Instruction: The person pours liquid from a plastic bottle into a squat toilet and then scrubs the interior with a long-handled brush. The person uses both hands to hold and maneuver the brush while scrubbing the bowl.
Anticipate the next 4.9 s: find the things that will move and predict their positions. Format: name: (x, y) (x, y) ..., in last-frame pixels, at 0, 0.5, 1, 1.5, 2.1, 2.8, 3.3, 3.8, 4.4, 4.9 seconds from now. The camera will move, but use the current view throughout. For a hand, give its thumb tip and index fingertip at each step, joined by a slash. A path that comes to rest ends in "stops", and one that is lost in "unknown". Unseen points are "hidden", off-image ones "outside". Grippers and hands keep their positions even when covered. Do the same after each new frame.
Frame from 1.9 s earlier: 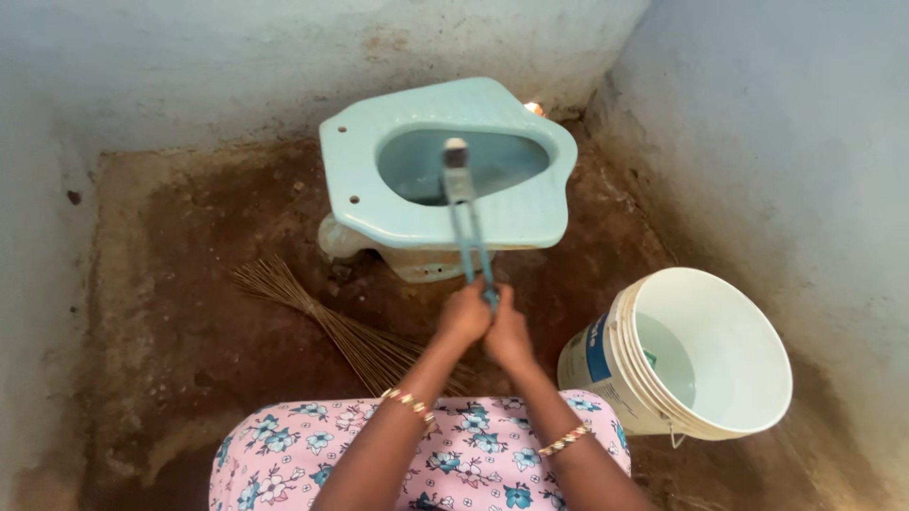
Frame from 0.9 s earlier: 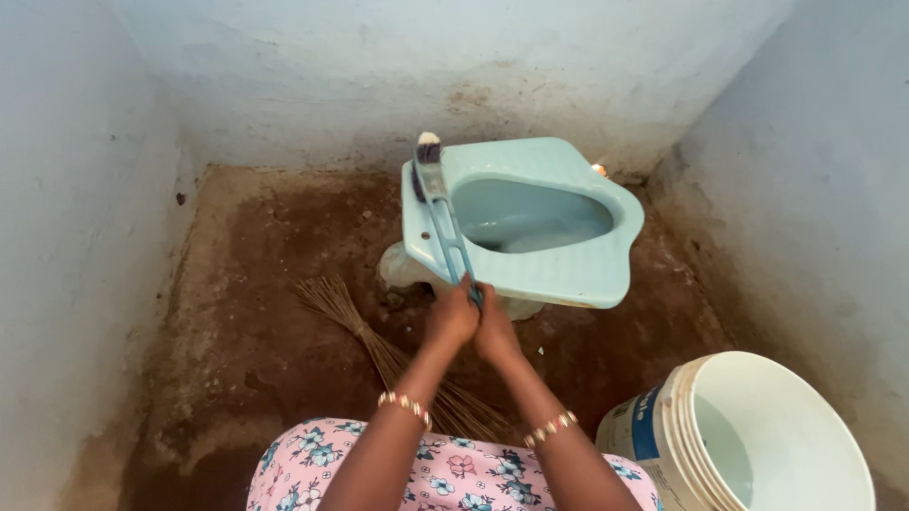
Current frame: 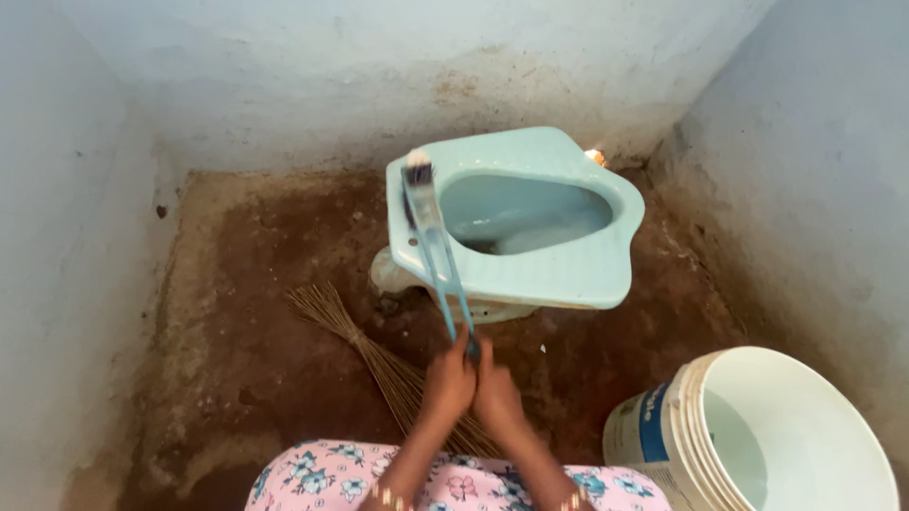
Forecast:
blue long-handled toilet brush: (440, 258) (465, 215) (456, 202) (561, 220) (548, 255) (516, 250) (517, 244) (548, 248) (556, 256) (504, 261)
left hand: (468, 354)/(464, 320) (484, 285)/(484, 264) (477, 267)/(480, 242) (565, 289)/(567, 264) (560, 304)/(559, 285) (520, 278)/(512, 257) (525, 288)/(522, 271) (545, 293)/(541, 268) (558, 306)/(545, 278) (530, 329)/(528, 305)
right hand: (472, 371)/(483, 337) (481, 306)/(493, 279) (477, 295)/(488, 262) (562, 300)/(578, 274) (559, 321)/(573, 299) (521, 282)/(537, 269) (523, 277)/(540, 263) (540, 272)/(563, 263) (550, 284)/(570, 274) (518, 311)/(541, 280)

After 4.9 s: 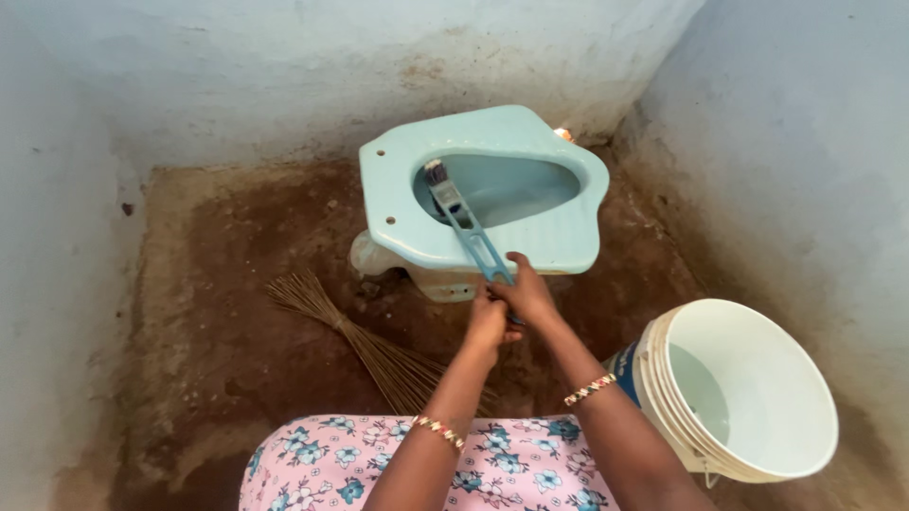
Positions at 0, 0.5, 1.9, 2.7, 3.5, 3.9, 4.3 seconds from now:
blue long-handled toilet brush: (474, 241) (485, 227) (495, 227) (505, 161) (520, 144) (501, 132) (532, 137)
left hand: (503, 304)/(500, 282) (508, 298)/(511, 277) (552, 260)/(538, 218) (517, 173)/(509, 174) (544, 125)/(537, 137) (524, 122)/(517, 136) (551, 124)/(537, 132)
right hand: (490, 288)/(511, 257) (498, 276)/(514, 255) (570, 232)/(560, 229) (501, 139)/(525, 144) (516, 68)/(548, 49) (509, 64)/(540, 53) (530, 80)/(561, 60)

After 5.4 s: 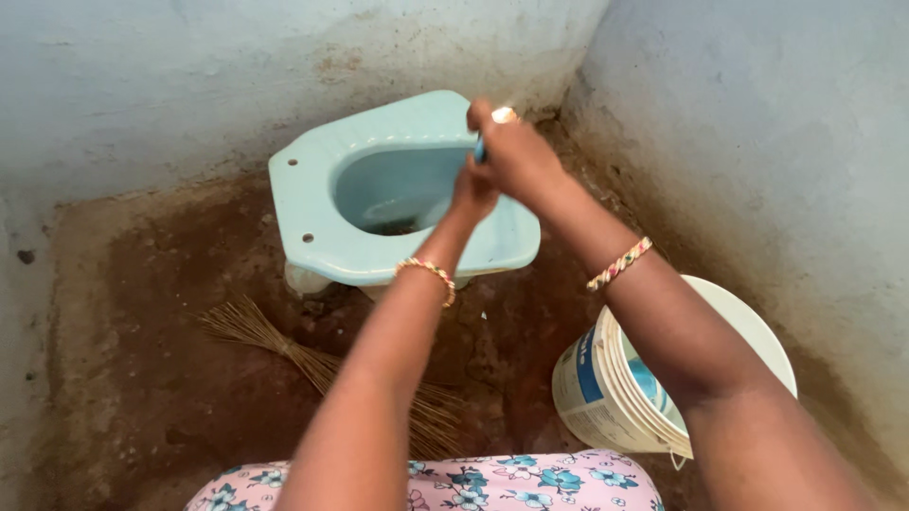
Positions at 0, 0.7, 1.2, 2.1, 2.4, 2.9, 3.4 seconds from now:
blue long-handled toilet brush: (480, 159) (520, 210) (501, 216) (476, 224) (470, 226) (487, 227) (423, 228)
left hand: (500, 175)/(492, 161) (533, 256)/(536, 228) (507, 281)/(528, 238) (486, 274)/(499, 257) (470, 269)/(482, 254) (491, 272)/(503, 257) (441, 277)/(451, 259)
right hand: (470, 158)/(478, 124) (529, 270)/(536, 254) (523, 272)/(530, 255) (492, 252)/(475, 257) (476, 251)/(460, 259) (497, 255)/(476, 257) (445, 257)/(430, 263)

